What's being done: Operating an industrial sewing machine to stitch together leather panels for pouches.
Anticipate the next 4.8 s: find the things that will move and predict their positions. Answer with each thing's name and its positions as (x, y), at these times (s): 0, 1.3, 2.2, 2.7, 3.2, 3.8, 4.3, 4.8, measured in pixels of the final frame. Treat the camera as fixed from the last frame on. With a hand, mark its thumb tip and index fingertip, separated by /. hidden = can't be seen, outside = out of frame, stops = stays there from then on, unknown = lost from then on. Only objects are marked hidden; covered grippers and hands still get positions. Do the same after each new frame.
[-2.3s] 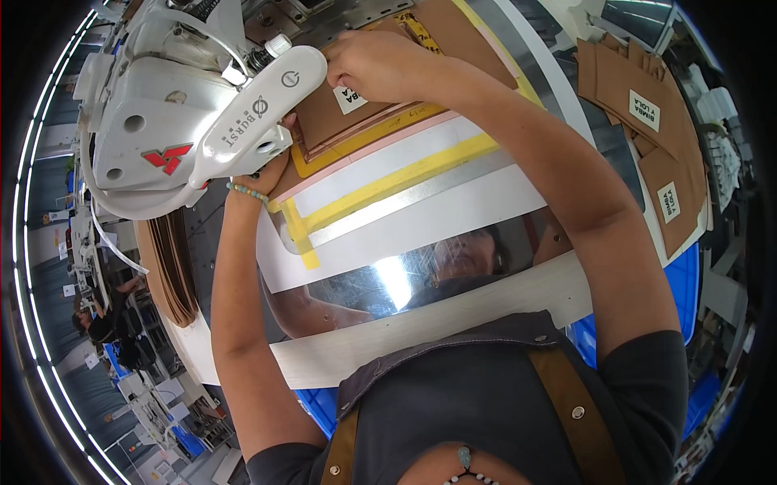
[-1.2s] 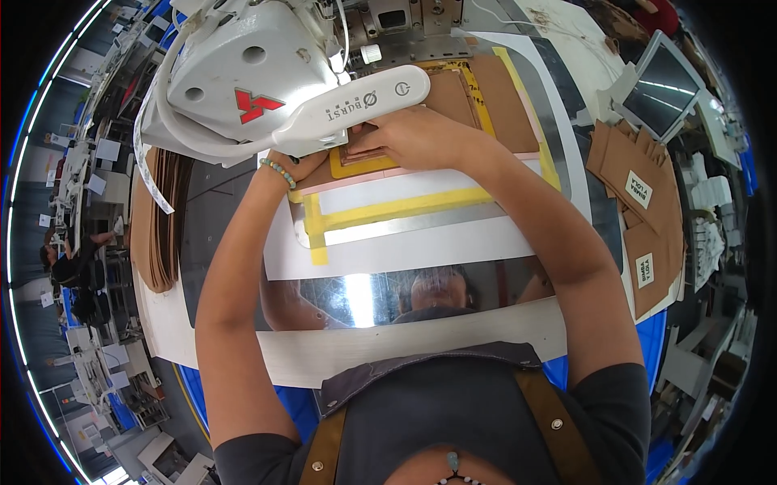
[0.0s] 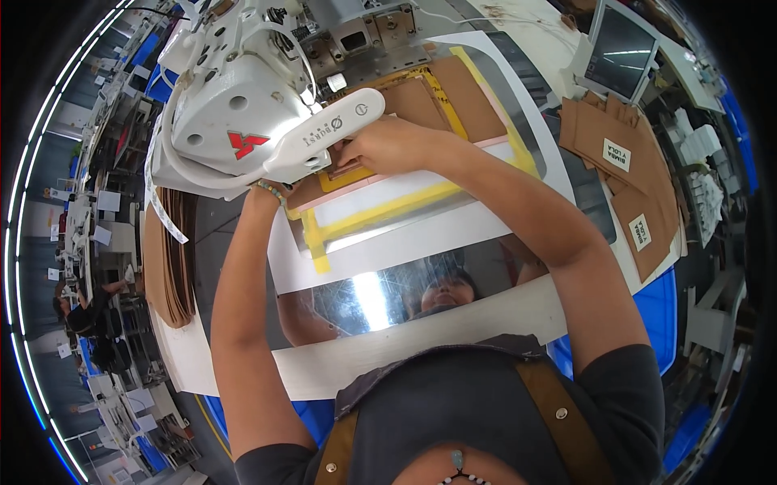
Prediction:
brown pocket piece with white logo label: (388, 121) (398, 186) (400, 189) (400, 189) (391, 192) (369, 198) (335, 207) (308, 217)
large brown leather panel: (398, 125) (402, 186) (400, 186) (396, 188) (387, 190) (368, 195) (337, 206) (309, 216)
left hand: (300, 138)/(310, 126) (298, 219)/(303, 208) (354, 218)/(355, 184) (358, 217)/(358, 184) (352, 217)/(351, 184) (379, 213)/(381, 186) (357, 213)/(360, 185) (336, 213)/(341, 187)
right hand: (356, 167)/(342, 171) (371, 185)/(351, 188) (466, 167)/(445, 149) (461, 163)/(433, 144) (452, 166)/(426, 148) (426, 177)/(407, 160) (390, 190)/(381, 178) (373, 293)/(354, 288)

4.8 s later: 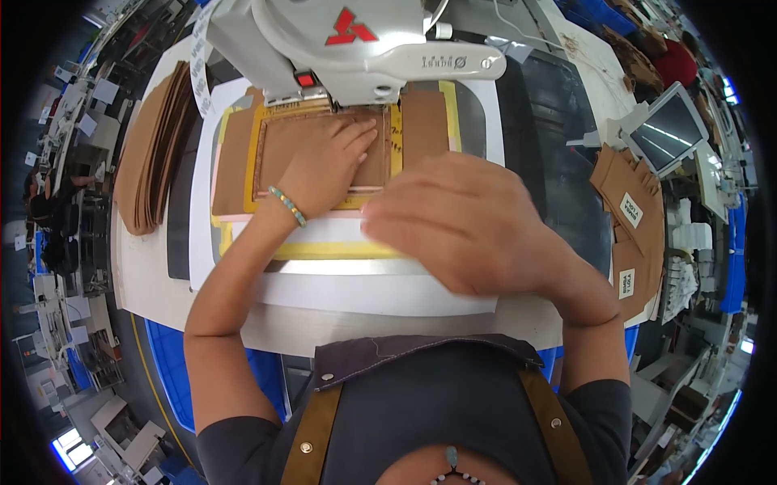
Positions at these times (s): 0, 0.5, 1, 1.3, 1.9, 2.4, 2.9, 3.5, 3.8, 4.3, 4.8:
brown pocket piece with white logo label: (325, 152) (328, 147) (322, 147) (324, 147) (325, 135) (329, 108) (335, 100) (321, 104) (331, 102) (408, 100) (437, 97)
large brown leather panel: (328, 150) (334, 146) (325, 149) (325, 149) (326, 136) (327, 111) (329, 107) (329, 110) (337, 109) (405, 106) (431, 104)
left hand: (358, 158)/(372, 133) (344, 205)/(365, 175) (343, 210)/(365, 179) (340, 213)/(364, 181) (347, 196)/(367, 167) (355, 163)/(368, 137) (312, 119)/(321, 108) (230, 126)/(226, 107) (236, 127)/(233, 112) (299, 117)/(288, 118) (312, 95)/(310, 96)
right hand: (407, 249)/(389, 238) (440, 463)/(412, 473) (407, 195)/(383, 179) (406, 196)/(382, 180) (419, 172)/(396, 157) (439, 148)/(422, 137) (442, 149)/(423, 138) (399, 182)/(382, 168) (363, 185)/(344, 172) (439, 171)/(438, 171) (422, 176)/(425, 163)

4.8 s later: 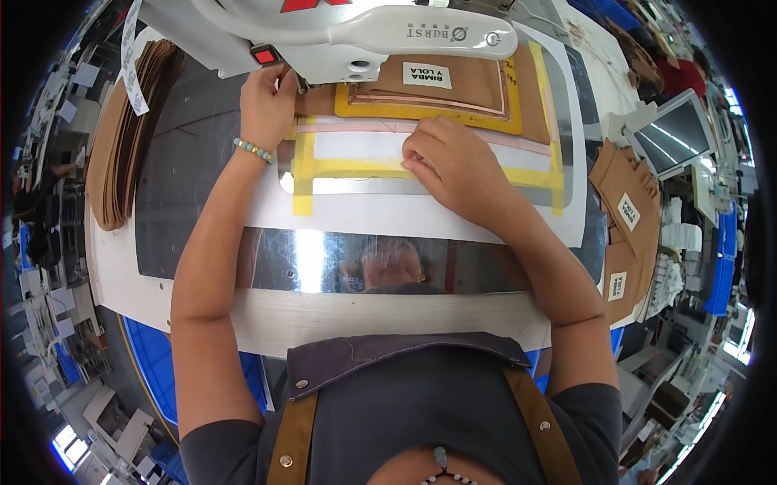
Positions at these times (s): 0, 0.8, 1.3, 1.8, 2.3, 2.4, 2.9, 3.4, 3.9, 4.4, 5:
brown pocket piece with white logo label: (426, 78) (169, 351) (206, 351) hidden hidden hidden hidden hidden hidden hidden hidden
large brown leather panel: (419, 85) (140, 360) (167, 373) stops
white paper sheet: hidden (397, 145) (415, 128) (419, 84) (419, 85) (422, 83) (433, 92) (432, 91) (433, 89) (418, 72) (425, 85)
left hand: (288, 74)/(287, 75) (162, 403)/(143, 393) (205, 398)/(199, 397) (202, 202)/(206, 171) (353, 175)/(340, 121) (357, 174)/(341, 117) (348, 168)/(333, 117) (350, 165)/(335, 116) (352, 163)/(339, 113) (355, 163)/(340, 116) (113, 134)/(117, 133)
right hand: (409, 167)/(413, 153) (426, 148)/(426, 146) (443, 137)/(438, 133) (448, 75)/(444, 72) (410, 90)/(403, 79) (403, 92)/(398, 79) (484, 96)/(481, 96) (493, 108)/(487, 111) (492, 82)/(486, 84) (378, 85)/(371, 86) (497, 77)/(488, 65)

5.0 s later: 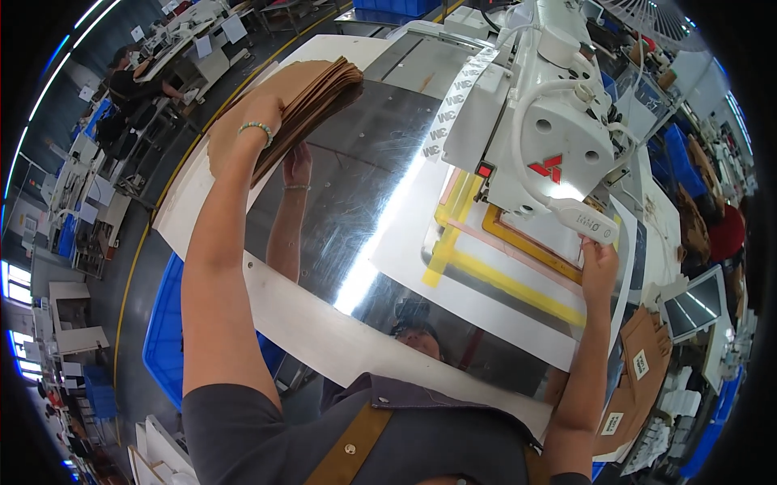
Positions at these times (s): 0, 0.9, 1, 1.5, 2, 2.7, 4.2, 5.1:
large brown leather panel: (267, 103) (369, 186) (373, 189) (408, 195) (542, 231) (541, 227) (541, 227) (547, 227)
left hand: (281, 105)/(283, 106) (347, 240)/(355, 231) (336, 242)/(347, 232) (294, 217)/(303, 206) (444, 218)/(467, 213) (432, 219)/(453, 215) (429, 230)/(448, 211) (424, 218)/(444, 197)
right hand: (589, 242)/(587, 230) (467, 265)/(462, 249) (455, 259)/(449, 244) (482, 267)/(480, 262) (596, 309)/(597, 299) (582, 315)/(592, 296) (579, 318)/(589, 295) (642, 363)/(644, 367)

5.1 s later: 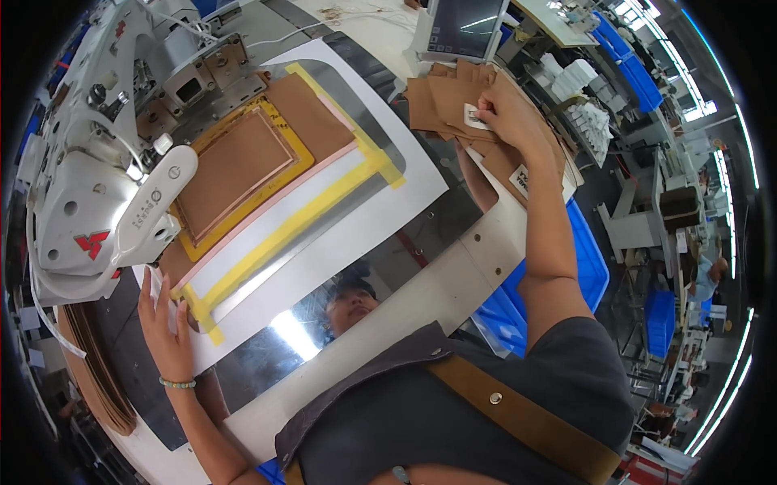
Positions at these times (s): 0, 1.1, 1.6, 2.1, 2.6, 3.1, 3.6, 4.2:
brown pocket piece with white logo label: (471, 114) (229, 180) (232, 174) (235, 170) (239, 167) (235, 168) (235, 166) (244, 182)
left hand: (179, 302)/(166, 274) (177, 230)/(178, 210) (180, 220)/(180, 191) (183, 223)/(183, 203) (176, 219)/(179, 196) (174, 220)/(170, 192) (162, 209)/(172, 190) (168, 234)/(167, 214)
right hand: (482, 110)/(487, 110) (234, 175)/(220, 176) (222, 211)/(210, 220) (220, 220)/(204, 232) (220, 221)/(205, 235) (221, 215)/(205, 230) (221, 212)/(208, 225) (215, 206)/(197, 213)

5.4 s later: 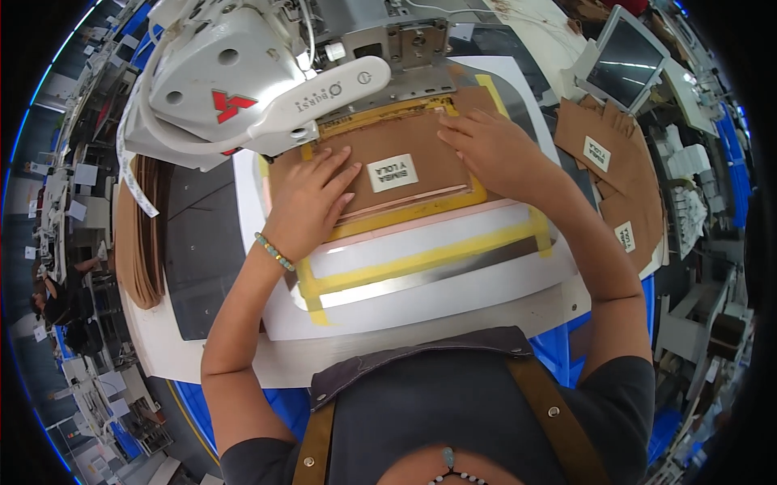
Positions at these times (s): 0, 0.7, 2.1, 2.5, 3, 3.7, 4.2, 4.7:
large brown leather panel: (388, 167) (392, 170) (333, 182) (314, 189) (288, 194) (285, 199) (286, 191) (281, 173)
brown pocket piece with white logo label: (391, 170) (390, 171) (334, 180) (308, 188) (282, 195) (280, 199) (280, 192) (275, 174)
left hand: (342, 197)/(355, 168) (350, 195)/(357, 161) (369, 195)/(371, 162) (353, 194)/(352, 163) (321, 193)/(324, 164) (322, 240)/(330, 206) (315, 238)/(330, 208) (319, 215)/(326, 187)
right hand: (459, 154)/(441, 136) (449, 150)/(421, 126) (398, 164)/(375, 143) (373, 172)/(357, 155) (403, 186)/(375, 166) (372, 227)/(349, 222) (372, 227)/(350, 222) (402, 173)/(386, 166)

